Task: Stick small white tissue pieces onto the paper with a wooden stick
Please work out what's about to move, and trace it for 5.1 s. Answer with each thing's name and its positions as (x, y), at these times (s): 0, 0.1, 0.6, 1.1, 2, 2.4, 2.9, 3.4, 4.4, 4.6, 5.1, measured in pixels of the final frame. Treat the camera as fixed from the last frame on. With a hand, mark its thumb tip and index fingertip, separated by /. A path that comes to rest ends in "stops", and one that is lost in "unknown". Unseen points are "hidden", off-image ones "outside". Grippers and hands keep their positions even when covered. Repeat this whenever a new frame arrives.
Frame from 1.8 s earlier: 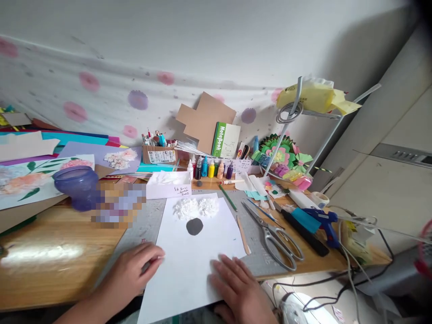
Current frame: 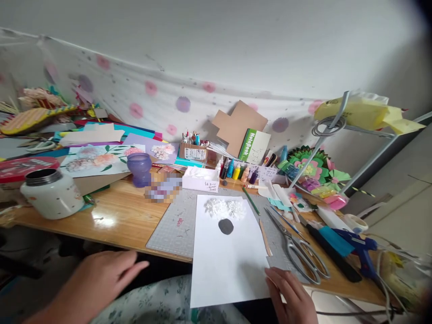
wooden craft stick: (265, 238) (265, 238) (265, 238) (263, 232) (238, 189) (239, 193) stops
bunch of white tissue pieces: (200, 174) (200, 174) (200, 174) (200, 174) (207, 177) (208, 176) (208, 175) (207, 174) (202, 163) (200, 170) (195, 199)
left hand: (143, 265)/(123, 279) (173, 272)/(166, 277) (208, 262)/(224, 256) (207, 220)/(206, 226) (205, 182)/(204, 179) (204, 179)/(203, 176) (201, 177)/(199, 175) (201, 177)/(205, 170) (201, 157)/(204, 156) (200, 169)/(201, 168) (194, 197)/(198, 190)
right hand: (269, 285)/(263, 275) (250, 289)/(249, 273) unknown

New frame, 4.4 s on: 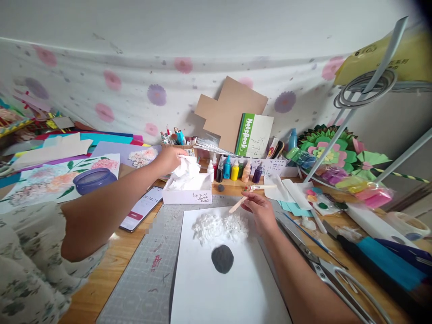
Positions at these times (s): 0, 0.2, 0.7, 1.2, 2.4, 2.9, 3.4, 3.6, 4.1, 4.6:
wooden craft stick: (240, 202) (240, 203) (235, 206) (232, 205) (229, 217) (226, 220) (231, 213) (226, 214) (219, 218) (222, 220)
bunch of white tissue pieces: (185, 169) (181, 182) (179, 222) (185, 221) stops
left hand: (182, 161)/(188, 159) (181, 180)/(184, 176) (178, 219)/(184, 205) (180, 208)/(179, 212) (218, 240)/(216, 249) (219, 236)/(217, 244) (201, 216)/(201, 218) (189, 220)/(191, 217) (188, 216)/(199, 212) (193, 210)/(191, 213)
right hand: (243, 196)/(242, 193) (244, 198)/(243, 194) (244, 203)/(243, 195) (243, 202)/(242, 193) (224, 226)/(225, 234) (222, 230)/(221, 238) (226, 214)/(229, 227) (230, 214)/(232, 225) (224, 228)/(230, 236) (224, 226)/(229, 239)

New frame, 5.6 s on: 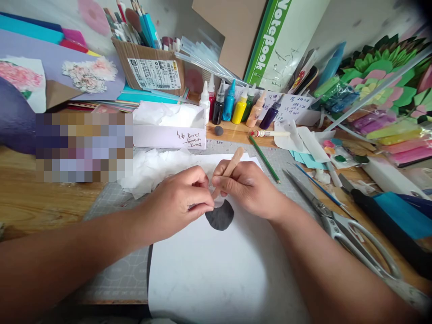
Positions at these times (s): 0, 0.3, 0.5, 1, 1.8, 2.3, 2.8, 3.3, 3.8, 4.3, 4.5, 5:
left hand: (207, 201)/(211, 211) (208, 197)/(210, 207) (208, 196)/(209, 205) (207, 194)/(206, 201) (208, 192)/(209, 198) (157, 156)/(160, 153) (169, 162)/(175, 157) (176, 161)/(172, 160) (170, 158)/(168, 160) (169, 156)/(168, 161) (169, 154)/(170, 162) (176, 161)/(175, 158)
right hand: (214, 178)/(217, 190) (216, 177)/(221, 191) (215, 178)/(217, 191) (212, 178)/(217, 197) (211, 179)/(216, 194) (210, 183)/(217, 196) (214, 181)/(222, 196) (218, 178)/(221, 188) (212, 182)/(218, 195) (211, 186)/(216, 199) (213, 185)/(218, 198) (213, 183)/(217, 194)

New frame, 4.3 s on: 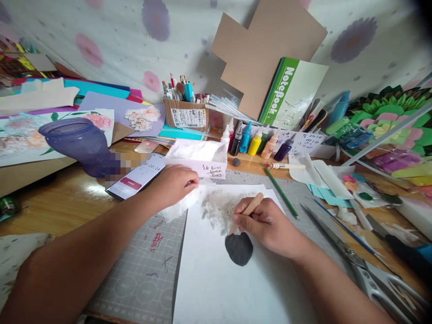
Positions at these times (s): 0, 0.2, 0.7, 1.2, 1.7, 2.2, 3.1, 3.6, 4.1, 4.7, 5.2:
wooden craft stick: (246, 212) (247, 212) (248, 211) (249, 211) (250, 209) (252, 207) (242, 209) (257, 204) (257, 202) (243, 216) (252, 205)
small white tissue piece: hidden hidden (201, 186) (210, 187) (229, 222) (239, 231) (237, 232) (238, 230) (238, 230) hidden hidden
small white tissue piece: hidden hidden hidden hidden hidden hidden hidden hidden hidden (219, 212) (235, 230)
left hand: (196, 184)/(195, 188) (197, 183)/(196, 188) (202, 189)/(201, 186) (206, 182)/(208, 186) (224, 210)/(223, 217) (229, 228)/(229, 240) (226, 222)/(223, 229) (201, 184)/(204, 178) (206, 196)/(210, 187) (213, 203)/(213, 208) (222, 229)/(222, 238)
right hand: (235, 217)/(240, 230) (236, 216)/(241, 230) (237, 214)/(240, 225) (237, 213)/(240, 226) (236, 216)/(237, 225) (241, 211)/(243, 224) (232, 216)/(235, 230) (252, 193)/(253, 209) (255, 188)/(253, 204) (236, 208)/(243, 224) (243, 197)/(248, 213)

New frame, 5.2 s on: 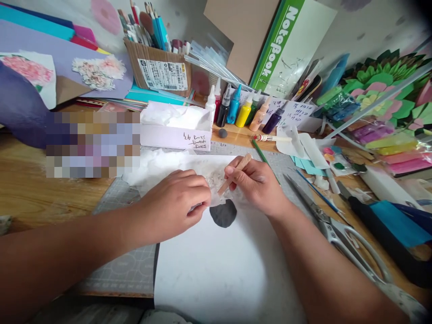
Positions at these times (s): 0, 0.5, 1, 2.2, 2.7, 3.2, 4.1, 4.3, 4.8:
wooden craft stick: (234, 175) (231, 180) (224, 181) (242, 172) (226, 181) (243, 175) (223, 181) (236, 180) (230, 181)
small white tissue piece: hidden hidden hidden (185, 156) (205, 187) (215, 205) (214, 210) stops
left hand: (203, 200)/(203, 209) (207, 204)/(204, 214) (207, 198)/(208, 203) (177, 157)/(176, 161) (198, 180)/(196, 187) (208, 200)/(201, 212) (206, 204)/(209, 207) (208, 202)/(207, 209) (190, 175)/(198, 177)
right hand: (226, 167)/(230, 183) (225, 170)/(231, 190) (213, 176)/(225, 196) (239, 157)/(238, 174) (218, 176)/(224, 191) (236, 163)/(240, 180) (212, 180)/(221, 197) (227, 173)/(233, 190) (221, 173)/(227, 189)

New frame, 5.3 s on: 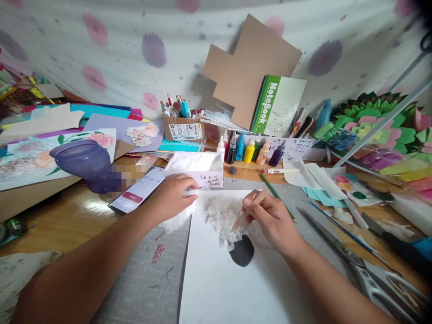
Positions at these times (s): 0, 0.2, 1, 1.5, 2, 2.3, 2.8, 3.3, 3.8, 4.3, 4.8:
wooden craft stick: (248, 211) (252, 209) (243, 222) (245, 214) (242, 226) (240, 227) (232, 226) (250, 219) (245, 215) (242, 219) (261, 203)
small white tissue piece: hidden hidden (218, 213) (232, 251) (235, 249) (233, 249) (230, 250) (234, 249) (229, 246) stops
left hand: (195, 194)/(197, 191) (201, 200)/(204, 193) (209, 208)/(210, 211) (222, 247)/(219, 252) (224, 238)/(224, 246) (225, 235)/(221, 245) (223, 236)/(219, 243) (220, 248)/(224, 257) (232, 255)/(226, 247) (229, 257)/(225, 248) (186, 188)/(182, 192)
right hand: (243, 199)/(247, 216) (248, 195)/(251, 211) (236, 214)/(243, 227) (238, 208)/(245, 221) (231, 224)/(246, 240) (229, 227)/(241, 245) (223, 229)/(231, 244) (241, 213)/(251, 229) (238, 209)/(245, 222) (234, 212)/(243, 226) (257, 191)/(258, 203)

